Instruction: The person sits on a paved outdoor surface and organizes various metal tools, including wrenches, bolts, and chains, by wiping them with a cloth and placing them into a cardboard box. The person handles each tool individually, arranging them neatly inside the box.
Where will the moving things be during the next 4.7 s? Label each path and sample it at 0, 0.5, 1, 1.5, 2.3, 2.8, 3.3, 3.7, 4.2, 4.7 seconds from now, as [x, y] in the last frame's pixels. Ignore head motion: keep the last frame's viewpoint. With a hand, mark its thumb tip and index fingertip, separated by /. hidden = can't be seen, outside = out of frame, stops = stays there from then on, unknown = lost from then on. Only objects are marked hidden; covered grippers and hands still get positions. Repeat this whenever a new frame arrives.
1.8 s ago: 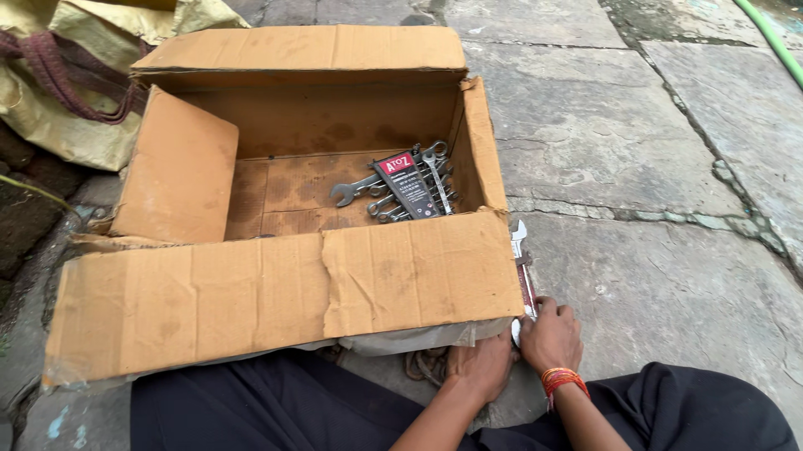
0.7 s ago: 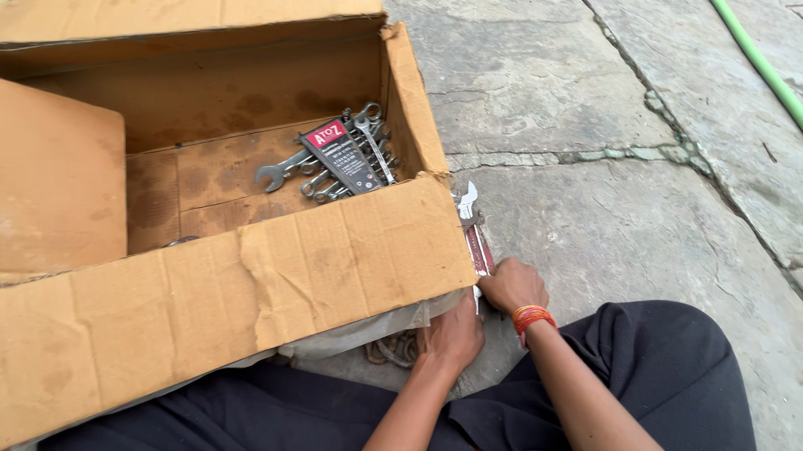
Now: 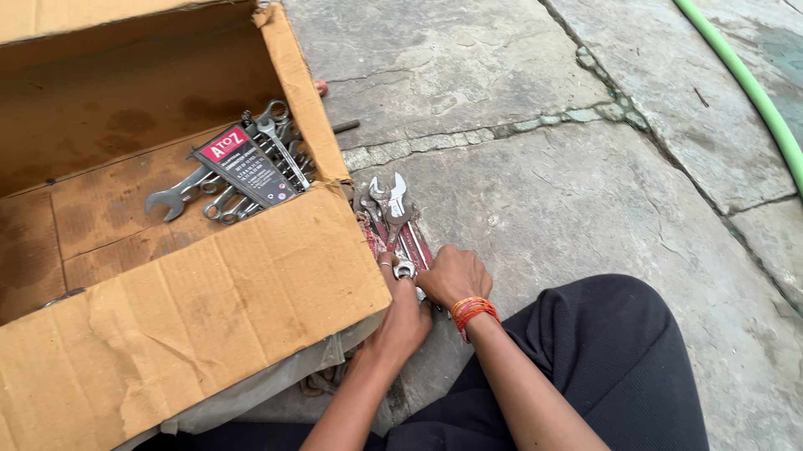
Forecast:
large silver wrench with red handle: [413, 247] [417, 241] [443, 239] [469, 213] [289, 131] [147, 185] [170, 234] [152, 267] [149, 276] [158, 282]
left hand: [416, 303]/[410, 283] [445, 303]/[429, 279] [475, 284]/[445, 252] [511, 291]/[487, 220] [249, 208]/[279, 114] outside/[47, 161] outside/[61, 245] outside/[38, 302] [56, 254]/[9, 287] [194, 244]/[176, 255]
right hand: [424, 278]/[441, 274] [425, 269]/[437, 273] [452, 261]/[459, 268] [465, 246]/[480, 245] [305, 188]/[339, 157] [220, 205]/[219, 175] [235, 227]/[220, 210] [226, 263]/[213, 244] [225, 266]/[181, 239] [225, 276]/[194, 237]

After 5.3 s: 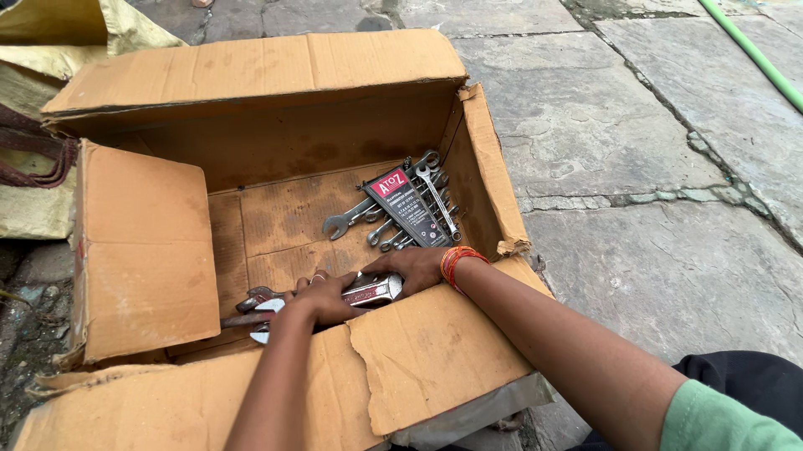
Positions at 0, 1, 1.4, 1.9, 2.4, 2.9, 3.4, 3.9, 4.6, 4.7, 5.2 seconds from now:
dark wrench with red handle: hidden hidden hidden hidden hidden hidden hidden hidden [612, 356] [624, 370] [719, 318]
left hand: [368, 324]/[354, 274] [490, 206]/[507, 192] [654, 241]/[672, 210] [623, 327]/[628, 302] [576, 356]/[578, 301] [574, 346]/[567, 314] [562, 351]/[553, 322] [575, 327]/[556, 315] [614, 338]/[626, 357] [625, 344]/[637, 364] [705, 276]/[695, 269]
right hand: [394, 314]/[362, 273] [504, 205]/[504, 184] [678, 216]/[684, 204] [634, 302]/[630, 284] [589, 333]/[588, 306] [576, 334]/[586, 332] [563, 337]/[588, 339] [582, 320]/[584, 336] [621, 353]/[606, 369] [635, 361]/[611, 367] [774, 365]/[754, 351]

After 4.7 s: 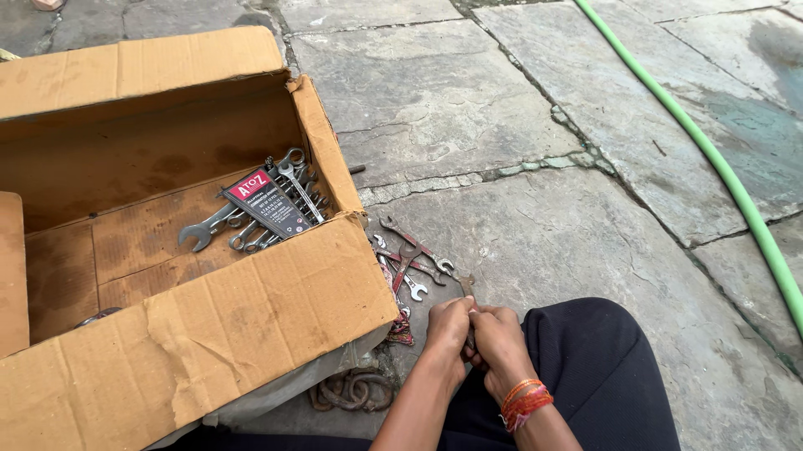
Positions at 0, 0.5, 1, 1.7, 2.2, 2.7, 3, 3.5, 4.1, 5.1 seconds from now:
dark wrench with red handle: [470, 319] [521, 256] [450, 195] [247, 199] [241, 272] [220, 290] [217, 290] [223, 290] [224, 284] hidden
left hand: [468, 296]/[477, 312] [497, 221]/[496, 217] [383, 181]/[387, 170] [193, 229]/[187, 222] [202, 281]/[179, 283] [194, 289]/[171, 300] [207, 296]/[176, 296] [177, 287]/[183, 284] [180, 281]/[184, 279] [434, 201]/[442, 193]
right hand: [473, 310]/[457, 319] [551, 288]/[545, 279] [506, 207]/[509, 179] [296, 183]/[290, 170] [287, 253]/[284, 251] [270, 265]/[263, 249] [270, 257]/[263, 245] [254, 239]/[249, 216] [264, 224]/[265, 195] [447, 198]/[443, 187]

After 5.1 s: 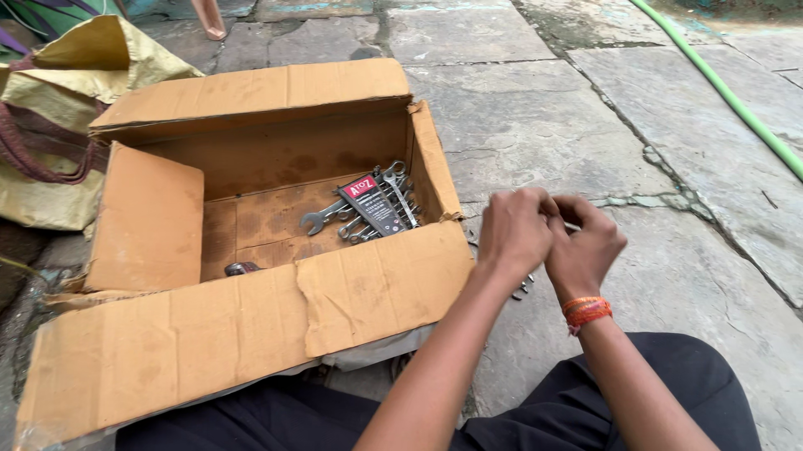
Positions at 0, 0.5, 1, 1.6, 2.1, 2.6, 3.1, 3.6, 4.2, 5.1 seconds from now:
pair of dark red-handled wrenches: hidden [493, 268] [493, 268] [493, 268] [512, 287] [510, 284] [553, 271] [598, 273] [587, 286] [585, 271]
left hand: [544, 211]/[552, 205] [550, 293]/[531, 280] [489, 309]/[481, 274] [506, 312]/[504, 295] [514, 304]/[510, 272] [510, 295]/[509, 285] [541, 289]/[541, 284] [593, 293]/[589, 303] [584, 280]/[589, 284] [577, 250]/[596, 285]
right hand: [554, 210]/[552, 200] [557, 283]/[554, 261] [506, 313]/[510, 275] [510, 303]/[521, 274] [532, 306]/[533, 269] [518, 298]/[520, 278] [563, 283]/[598, 254] [617, 265]/[590, 263] [631, 250]/[591, 257] [629, 195]/[618, 211]

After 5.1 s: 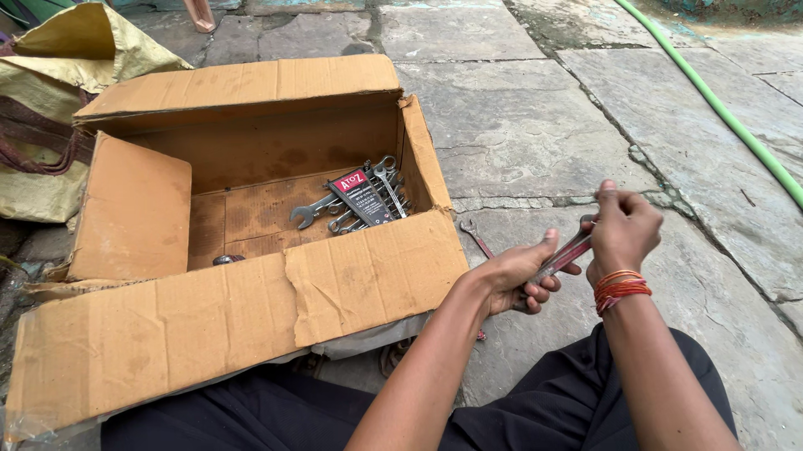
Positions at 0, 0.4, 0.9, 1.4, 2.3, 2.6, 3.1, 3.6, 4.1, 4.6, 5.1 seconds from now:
pair of dark red-handled wrenches: [561, 258] [545, 236] [479, 202] [373, 192] [320, 251] [309, 259] [296, 261] [302, 262] hidden hidden hidden
left hand: [556, 239]/[574, 273] [547, 234]/[564, 252] [460, 201]/[466, 199] [335, 195]/[337, 190] [291, 266]/[279, 259] [289, 274]/[271, 264] [266, 269]/[257, 264] [280, 260]/[288, 260] [280, 226]/[287, 220] [392, 224]/[390, 214] [506, 266]/[513, 253]
right hand: [607, 185]/[596, 201] [561, 172]/[593, 167] [524, 150]/[514, 189] [413, 171]/[407, 177] [352, 245]/[357, 238] [343, 245]/[354, 239] [338, 254]/[336, 250] [333, 255]/[339, 244] [345, 212]/[353, 211] [400, 220]/[404, 210] [526, 238]/[531, 231]

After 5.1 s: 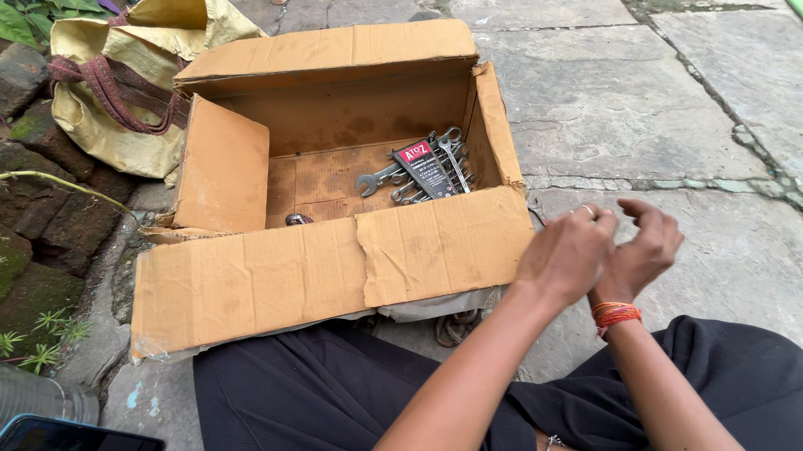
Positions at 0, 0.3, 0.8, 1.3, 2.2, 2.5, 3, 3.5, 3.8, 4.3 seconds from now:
small wrench with red handle: [543, 222] [543, 222] [543, 222] [543, 222] [557, 263] [561, 263] [564, 265] [572, 269] [568, 262] [564, 257]
small silver wrench: hidden hidden hidden [533, 242] [543, 258] [542, 260] [552, 266] [563, 270] [562, 272] [541, 294]
left hand: [592, 242]/[602, 229] [599, 267]/[602, 243] [533, 305]/[533, 252] [548, 290]/[538, 263] [567, 268]/[536, 261] [553, 267]/[535, 267] [530, 269]/[519, 264] [531, 271]/[518, 263] [536, 266]/[522, 256] [539, 268]/[523, 263]
right hand: [614, 216]/[622, 209] [620, 249]/[625, 242] [545, 273]/[573, 242] [556, 275]/[562, 258] [548, 284]/[560, 277] [553, 281]/[565, 277] [552, 281]/[576, 287] [567, 293]/[570, 289] [554, 282]/[557, 277] [556, 267]/[561, 273]

